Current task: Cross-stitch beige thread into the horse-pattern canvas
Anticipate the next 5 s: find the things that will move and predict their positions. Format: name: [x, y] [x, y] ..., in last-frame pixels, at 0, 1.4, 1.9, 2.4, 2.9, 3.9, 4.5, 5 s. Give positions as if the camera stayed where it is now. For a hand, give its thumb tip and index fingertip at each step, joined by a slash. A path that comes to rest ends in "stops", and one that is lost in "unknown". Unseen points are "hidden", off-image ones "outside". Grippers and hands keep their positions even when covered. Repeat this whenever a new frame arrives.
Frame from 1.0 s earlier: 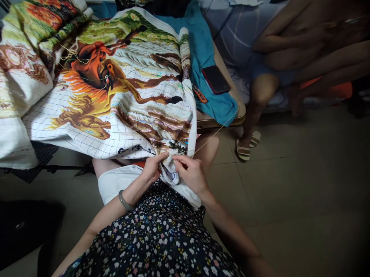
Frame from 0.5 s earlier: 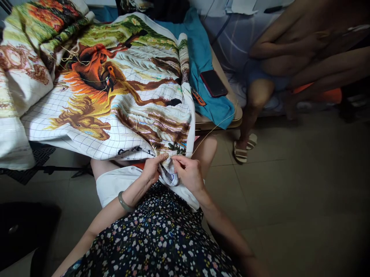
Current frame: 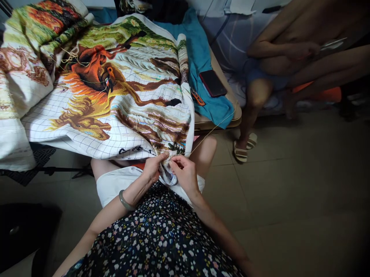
needle with beige thread: [170, 160] [171, 158] [234, 148] [222, 161] [172, 157] [169, 160] stops
right hand: [171, 161]/[170, 162] [172, 157]/[175, 157] [260, 137]/[250, 137] [244, 145]/[237, 148] [176, 160]/[171, 158] [170, 161]/[168, 162] stops

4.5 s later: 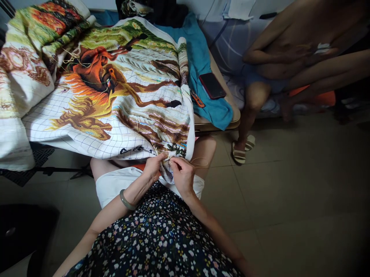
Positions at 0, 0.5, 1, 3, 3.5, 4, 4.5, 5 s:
needle with beige thread: [170, 160] [170, 160] [170, 159] hidden [183, 159] [173, 159] [172, 160] [171, 161]

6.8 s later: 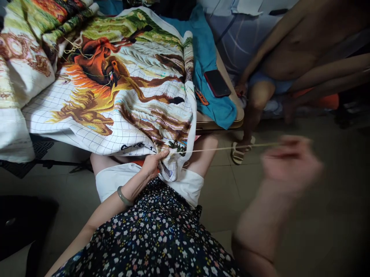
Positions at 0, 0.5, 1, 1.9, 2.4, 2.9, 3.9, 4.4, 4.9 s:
needle with beige thread: [205, 160] [232, 162] [173, 156] stops

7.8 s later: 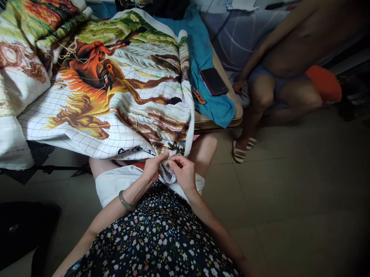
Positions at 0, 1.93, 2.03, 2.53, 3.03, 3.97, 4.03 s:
needle with beige thread: [169, 159] [209, 149] [175, 157] [170, 157] stops
right hand: [170, 161]/[169, 162] [208, 152]/[204, 148] [183, 159]/[178, 157] [173, 160]/[169, 158] [171, 160]/[169, 159] stops

